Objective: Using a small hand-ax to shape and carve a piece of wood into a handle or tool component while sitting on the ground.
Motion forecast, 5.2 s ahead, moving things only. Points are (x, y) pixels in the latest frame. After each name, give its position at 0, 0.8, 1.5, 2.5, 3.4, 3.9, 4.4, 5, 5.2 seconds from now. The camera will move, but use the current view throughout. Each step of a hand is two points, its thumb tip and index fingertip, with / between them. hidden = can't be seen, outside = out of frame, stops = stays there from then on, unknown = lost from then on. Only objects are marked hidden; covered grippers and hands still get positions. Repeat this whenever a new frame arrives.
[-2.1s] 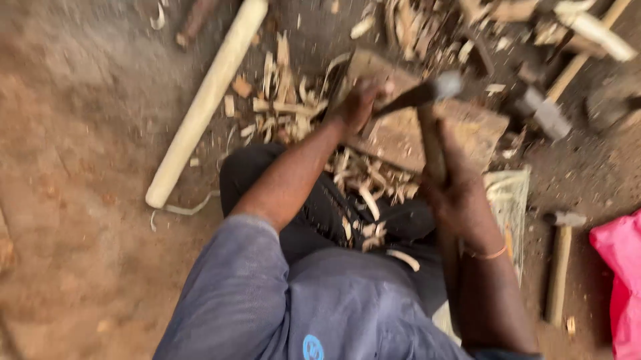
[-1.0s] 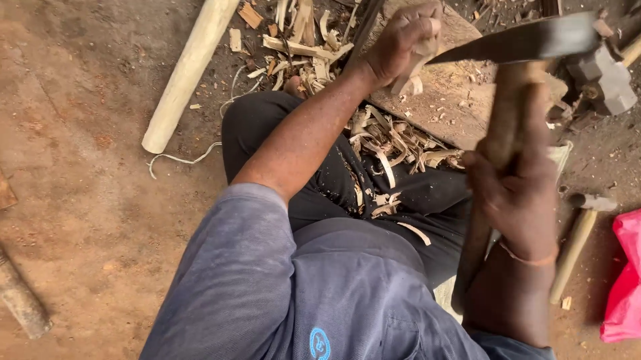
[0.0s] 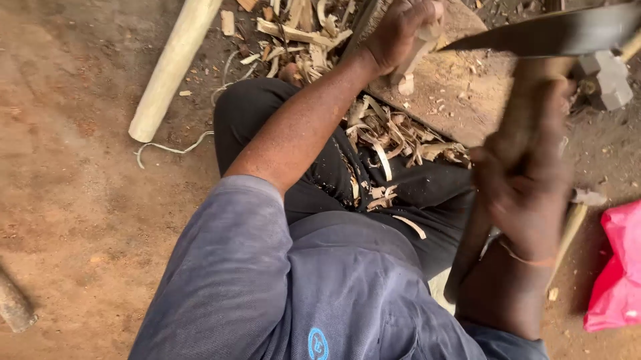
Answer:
small adze with wooden handle: (519, 125) (483, 126) (445, 140) (567, 128) (521, 115) (498, 122) (448, 127) (462, 135) (451, 132)
short carved piece of wood: (414, 54) (413, 53) (413, 45) (418, 49) (419, 51) (417, 48) (422, 47) (424, 44) (408, 37)
left hand: (430, 14)/(437, 14) (431, 17)/(438, 14) outside/(426, 15) (439, 19)/(431, 26) (440, 5)/(440, 10) (435, 9)/(431, 19) (438, 14)/(431, 20) outside outside
right hand: (483, 150)/(555, 92) (470, 160)/(495, 116) (430, 166)/(461, 112) (508, 165)/(623, 113) (486, 149)/(557, 97) (484, 161)/(557, 113) (428, 153)/(468, 95) (440, 157)/(484, 110) (436, 155)/(470, 98)

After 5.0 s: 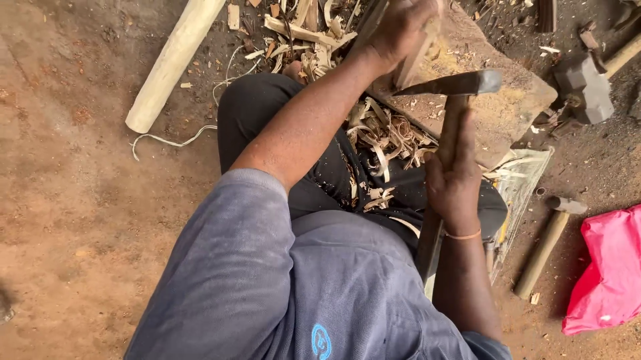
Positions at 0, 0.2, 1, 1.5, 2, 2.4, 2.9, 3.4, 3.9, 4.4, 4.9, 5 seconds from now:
small adze with wooden handle: (451, 138) (441, 134) (468, 122) (447, 114) (444, 112) (458, 130) (486, 106) (499, 107) (479, 109) (585, 138) (592, 150) (501, 121)
short carved piece of wood: (417, 52) (401, 45) (397, 17) (393, 21) (390, 25) (428, 62) (411, 50) (417, 51) (419, 48) (416, 54) stops
left hand: (438, 4)/(440, 6) outside outside outside outside (454, 26)/(446, 39) (432, 14)/(424, 25) (439, 16)/(440, 23) (441, 12)/(432, 25) (438, 23)/(429, 32) (441, 23)/(432, 27) (440, 20)/(434, 27)
right hand: (430, 158)/(471, 115) (426, 156)/(459, 102) (438, 144)/(487, 105) (418, 141)/(463, 96) (418, 147)/(456, 96) (444, 160)/(483, 104) (464, 132)/(530, 60) (469, 133)/(535, 68) (456, 131)/(513, 60) (511, 158)/(608, 104) (471, 146)/(535, 87) (452, 141)/(503, 81)

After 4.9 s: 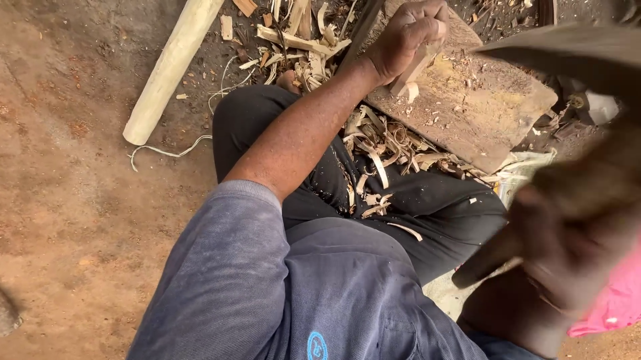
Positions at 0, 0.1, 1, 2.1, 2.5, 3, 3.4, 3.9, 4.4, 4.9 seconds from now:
small adze with wooden handle: (596, 175) (500, 139) (545, 165) (567, 148) (611, 163) (616, 187) (548, 137) (541, 143) (532, 143) (522, 140)
left hand: (440, 31)/(431, 35) (439, 28)/(434, 35) (431, 20)/(420, 32) (442, 30)/(438, 33) (441, 32)/(440, 34) (443, 31)/(440, 32) (444, 28)/(439, 29) (446, 23)/(441, 28) (448, 22)/(440, 30) (437, 14)/(440, 17)
right hand: (469, 163)/(536, 106) (450, 157)/(502, 98) (505, 187)/(596, 142) (503, 178)/(625, 133) (520, 177)/outside (513, 178)/(625, 136) (504, 172)/(597, 127) (498, 177)/(595, 130) (492, 171)/(577, 129) (483, 170)/(568, 123)

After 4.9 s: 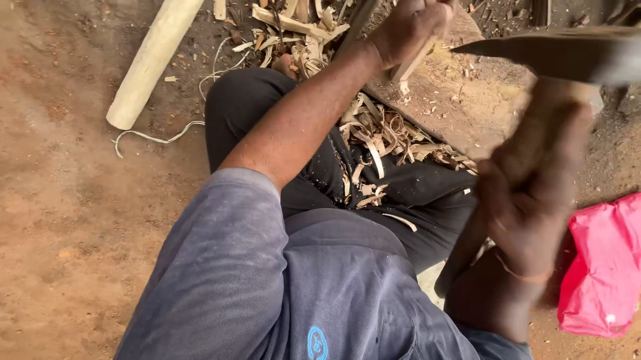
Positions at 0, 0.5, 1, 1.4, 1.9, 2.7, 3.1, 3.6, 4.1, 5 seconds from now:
small adze with wooden handle: (531, 140) (447, 145) (527, 141) (526, 121) (538, 129) (461, 131) (515, 140) (493, 141) (476, 135) (545, 136)
left hand: (443, 12)/(445, 15) (447, 5)/(439, 15) (455, 20)/(446, 29) (459, 19)/(447, 25) (458, 20)/(445, 22) (456, 18)/(448, 23) (450, 21)/(443, 27) (451, 16)/(441, 30) (446, 15)/(445, 24) (462, 17)/(448, 28)
right hand: (489, 170)/(580, 124) (431, 163)/(476, 116) (486, 173)/(572, 128) (484, 153)/(573, 96) (496, 166)/(591, 109) (465, 159)/(533, 108) (503, 178)/(599, 130) (460, 167)/(520, 115) (451, 158)/(504, 101) (491, 167)/(588, 115)

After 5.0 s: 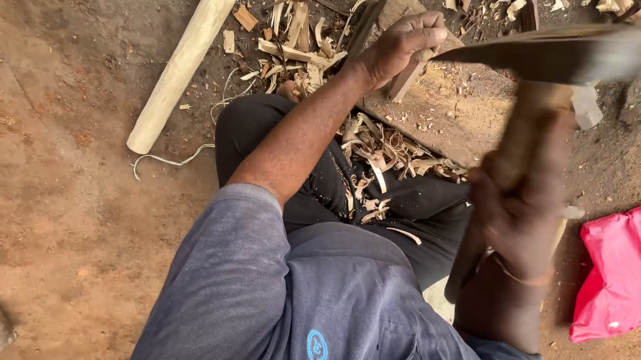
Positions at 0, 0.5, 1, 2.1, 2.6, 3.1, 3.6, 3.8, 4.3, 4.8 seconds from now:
small adze with wooden handle: (521, 142) (495, 133) (453, 137) (448, 144) (437, 147) (518, 145) (586, 148) (476, 127) (453, 132) (463, 131)
left hand: (442, 37)/(430, 47) (446, 41)/(432, 49) (442, 37)/(433, 47) (428, 25)/(431, 26) (428, 21)/(427, 30) (440, 30)/(428, 43) (445, 40)/(427, 50) (445, 37)/(432, 49) (444, 35)/(430, 48) (440, 36)/(424, 45)
right hand: (476, 174)/(556, 121) (488, 171)/(569, 121) (441, 167)/(471, 112) (435, 173)/(467, 116) (423, 168)/(455, 117) (476, 184)/(554, 132) (506, 182)/(633, 128) (450, 162)/(510, 99) (443, 163)/(484, 100) (450, 161)/(496, 98)

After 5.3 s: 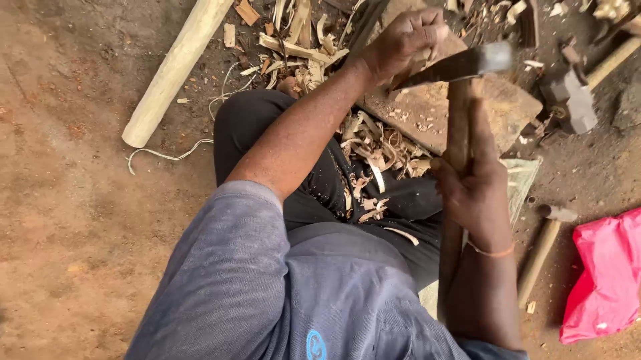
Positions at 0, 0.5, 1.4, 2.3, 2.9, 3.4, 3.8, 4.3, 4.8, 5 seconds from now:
small adze with wooden handle: (458, 132) (453, 136) (442, 138) (502, 144) (428, 146) (519, 149) (501, 129) (495, 130) (486, 138) (510, 153)
short carved piece of wood: (411, 68) (409, 69) (409, 66) (410, 56) (397, 63) (409, 66) (413, 66) (423, 58) (408, 63) (408, 64)
left hand: (444, 34)/(431, 44) (439, 33)/(429, 41) (440, 34)/(428, 45) (435, 17)/(440, 5) outside/(414, 24) (435, 14)/(425, 46) (440, 21)/(430, 44) (442, 15)/(437, 36) (427, 16)/(430, 38) (429, 16)/(427, 42)
right hand: (456, 163)/(508, 105) (435, 168)/(475, 107) (456, 171)/(513, 123) (470, 174)/(527, 107) (414, 166)/(448, 118) (478, 184)/(565, 129) (469, 161)/(540, 101) (466, 159)/(520, 108) (462, 168)/(521, 107) (473, 178)/(545, 122)

